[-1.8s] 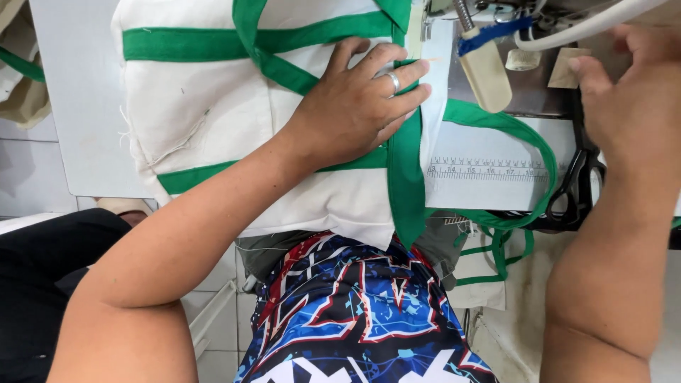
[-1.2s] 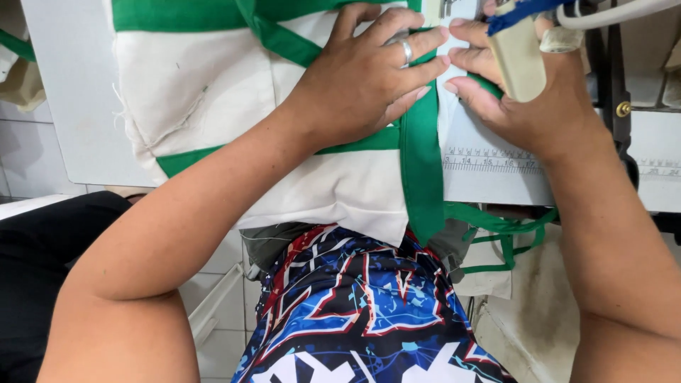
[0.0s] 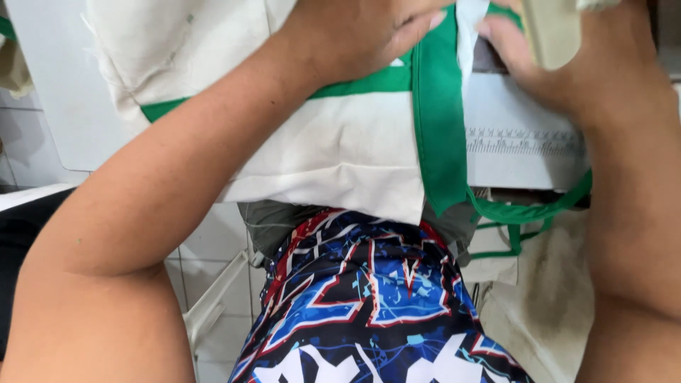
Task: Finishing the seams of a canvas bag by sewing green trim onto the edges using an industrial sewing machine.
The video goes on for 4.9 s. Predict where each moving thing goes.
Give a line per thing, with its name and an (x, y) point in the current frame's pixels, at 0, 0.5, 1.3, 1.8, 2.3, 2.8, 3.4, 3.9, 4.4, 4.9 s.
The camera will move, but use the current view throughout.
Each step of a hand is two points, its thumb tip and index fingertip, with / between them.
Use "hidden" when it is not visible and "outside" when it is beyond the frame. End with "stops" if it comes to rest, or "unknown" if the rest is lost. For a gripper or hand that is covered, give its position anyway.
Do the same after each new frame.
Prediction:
white canvas bag with green trim and handles: (266, 53) (266, 64) (284, 92) (290, 86) (291, 90) (287, 93) (281, 92) (281, 98) (282, 95) (279, 93)
right hand: (494, 36)/outside (594, 281)/(573, 233) (391, 250)/(390, 244) (389, 256)/(382, 229) (437, 258)/(435, 228) (458, 163)/(459, 169) (465, 196)/(468, 193) (430, 169)/(446, 193) (426, 173)/(441, 184) (450, 183)/(452, 191)

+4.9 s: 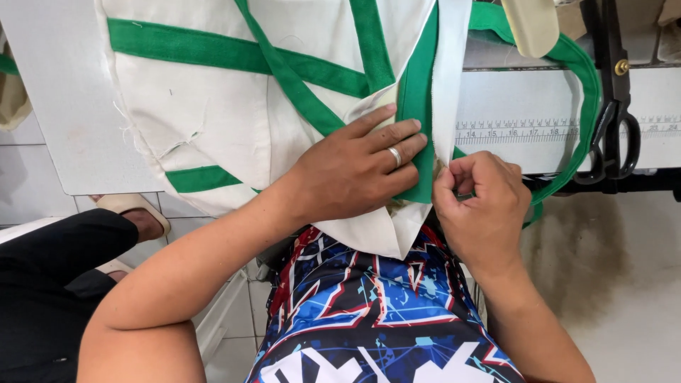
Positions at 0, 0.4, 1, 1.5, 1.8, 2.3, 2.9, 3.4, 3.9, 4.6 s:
white canvas bag with green trim and handles: (282, 101) (282, 99) (284, 98) (282, 101) (290, 104) (294, 111) stops
left hand: (412, 172)/(405, 169) (416, 178)/(408, 173) (408, 209)/(420, 173) (428, 123)/(435, 117) (440, 69)/(412, 96) (430, 69)/(400, 92) (452, 103)/(419, 102) (455, 103)/(420, 104) (417, 157)/(434, 113) (416, 162)/(433, 88)
right hand: (452, 173)/(455, 180) (445, 177)/(449, 150) (447, 178)/(448, 149) (440, 182)/(432, 156) (441, 183)/(434, 152) (442, 186)/(437, 156) (442, 187)/(437, 157) (441, 186)/(434, 161) (437, 187)/(427, 160) (434, 188)/(425, 161)

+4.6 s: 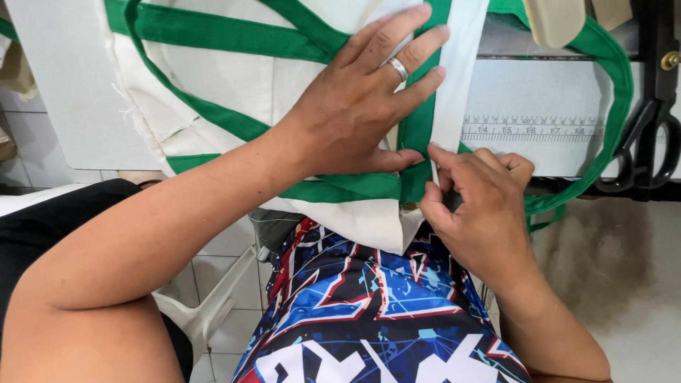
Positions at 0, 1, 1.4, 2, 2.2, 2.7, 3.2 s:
left hand: (419, 153)/(442, 72) (414, 150)/(436, 102) (414, 153)/(433, 105) (412, 154)/(432, 104) (434, 145)/(440, 102) (439, 165)/(442, 73) (439, 159)/(438, 79)
right hand: (436, 183)/(428, 153) (432, 192)/(426, 202) (424, 173)/(453, 163) (427, 181)/(426, 164) (432, 182)/(430, 163) (486, 74)/(479, 60) (457, 55)/(461, 24)

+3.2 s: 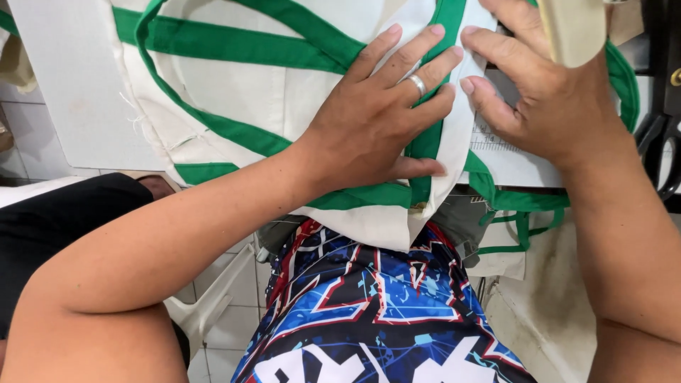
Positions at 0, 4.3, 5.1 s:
white canvas bag with green trim and handles: (296, 96) (297, 69) (290, 74)
left hand: (445, 171)/(448, 93) (442, 108)/(450, 73) (429, 114)/(428, 107)
right hand: (467, 70)/(472, 38) (475, 114)/(479, 88) (479, 63)/(467, 29)

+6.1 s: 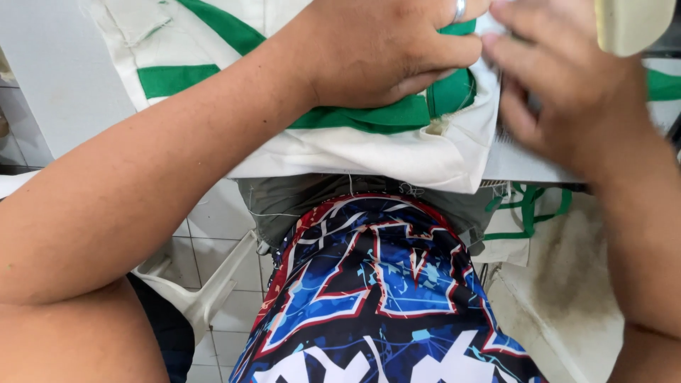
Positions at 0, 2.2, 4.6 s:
white canvas bag with green trim and handles: (293, 30) outside outside
left hand: (458, 57)/(444, 49) (443, 54)/outside outside

